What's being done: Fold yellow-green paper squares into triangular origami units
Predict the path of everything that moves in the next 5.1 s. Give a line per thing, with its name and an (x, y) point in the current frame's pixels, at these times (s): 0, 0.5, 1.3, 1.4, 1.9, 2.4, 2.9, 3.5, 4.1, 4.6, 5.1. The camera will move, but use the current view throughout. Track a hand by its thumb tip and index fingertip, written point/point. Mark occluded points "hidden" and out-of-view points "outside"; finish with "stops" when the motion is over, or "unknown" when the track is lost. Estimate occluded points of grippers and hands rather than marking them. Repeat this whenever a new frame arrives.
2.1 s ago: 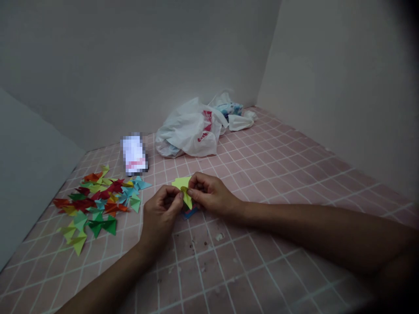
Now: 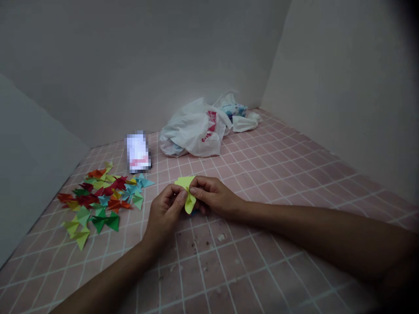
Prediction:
right hand: (188, 190)/(191, 196) (189, 191)/(194, 198) (189, 190)/(193, 196) (189, 192)/(193, 193) (194, 199)/(194, 201) (194, 200)/(195, 203) (192, 200)/(194, 205) (192, 201)/(194, 207) (193, 201)/(193, 205) (189, 190)/(192, 194) (189, 188)/(193, 193)

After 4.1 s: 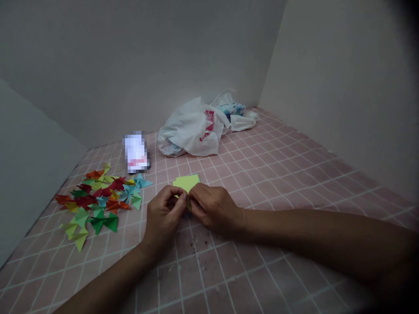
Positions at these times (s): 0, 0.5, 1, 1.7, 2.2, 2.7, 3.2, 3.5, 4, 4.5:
folded yellow-green origami paper: (189, 201) (190, 202) (189, 199) (190, 199) (190, 202) (189, 201) (185, 197) (184, 193) (187, 193) (183, 189)
left hand: (186, 194)/(186, 198) (188, 193)/(186, 194) (185, 191)/(183, 192) (187, 192)/(185, 191) (189, 193)/(186, 195) (187, 191)/(184, 195) (180, 189)/(179, 193) (176, 190)/(174, 193) (180, 196)/(179, 198) (180, 192)/(172, 192)
right hand: (191, 201)/(191, 205) (187, 189)/(190, 194) (187, 188)/(191, 193) (187, 190)/(190, 194) (187, 192)/(191, 196) (186, 192)/(189, 196) (187, 187)/(192, 196) (184, 196)/(193, 200) (194, 191)/(196, 188) (185, 194)/(191, 192)

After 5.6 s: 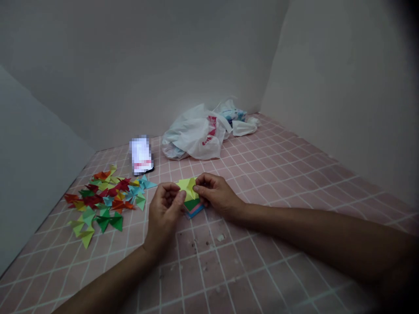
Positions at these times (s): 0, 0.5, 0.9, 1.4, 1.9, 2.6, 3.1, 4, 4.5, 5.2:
folded yellow-green origami paper: (189, 189) (190, 192) (189, 193) (191, 192) (190, 192) (191, 194) (190, 195) (190, 197) stops
left hand: (186, 192)/(180, 190) (188, 188)/(189, 191) (189, 190)/(188, 191) (187, 187)/(189, 190) (189, 190)/(188, 191) (192, 192)/(188, 192) (189, 191)/(190, 192) (189, 191)/(189, 195) stops
right hand: (192, 188)/(196, 188) (191, 192)/(194, 192) stops

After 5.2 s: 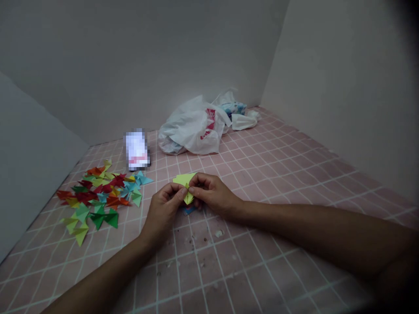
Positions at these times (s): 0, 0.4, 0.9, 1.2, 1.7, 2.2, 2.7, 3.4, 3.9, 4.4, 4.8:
folded yellow-green origami paper: (188, 194) (188, 196) (188, 197) (187, 197) (188, 198) (188, 199) (189, 199) (189, 203) (190, 201) (190, 196) (186, 193)

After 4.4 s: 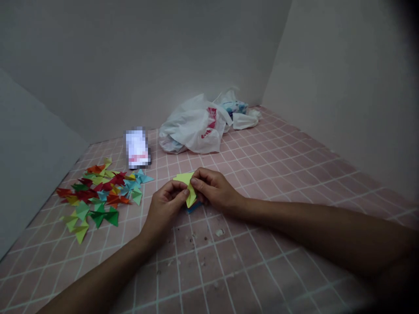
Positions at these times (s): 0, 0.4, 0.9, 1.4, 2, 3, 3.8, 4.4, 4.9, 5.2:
left hand: (191, 189)/(187, 189) (187, 187)/(183, 187) (185, 187)/(181, 182) (186, 187)/(181, 181) (188, 188)/(180, 180) (188, 191)/(185, 185) (187, 189)/(183, 186) (187, 187)/(178, 186) (185, 184)/(183, 193) (186, 184)/(184, 191)
right hand: (190, 182)/(195, 188) (187, 189)/(192, 190) (188, 188)/(194, 190) (189, 185)/(194, 187) (190, 185)/(194, 186) (189, 184)/(193, 188) (187, 191)/(190, 188) (188, 191)/(191, 181) (187, 187)/(191, 189) (187, 189)/(194, 193)

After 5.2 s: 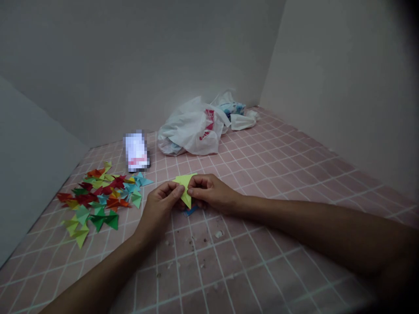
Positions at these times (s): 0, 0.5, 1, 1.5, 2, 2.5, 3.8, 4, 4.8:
left hand: (185, 186)/(183, 193) (180, 184)/(177, 189) (186, 187)/(182, 195) (187, 188)/(183, 192) (187, 188)/(185, 193) (189, 191)/(187, 199) (189, 192)/(188, 199) (190, 194)/(189, 201) (185, 188)/(183, 194)
right hand: (186, 191)/(192, 195) (188, 187)/(192, 191) (189, 183)/(194, 186) (187, 182)/(192, 185) (186, 188)/(192, 192) (189, 187)/(192, 189) (189, 188)/(191, 194) (186, 191)/(192, 196) (187, 186)/(191, 194)

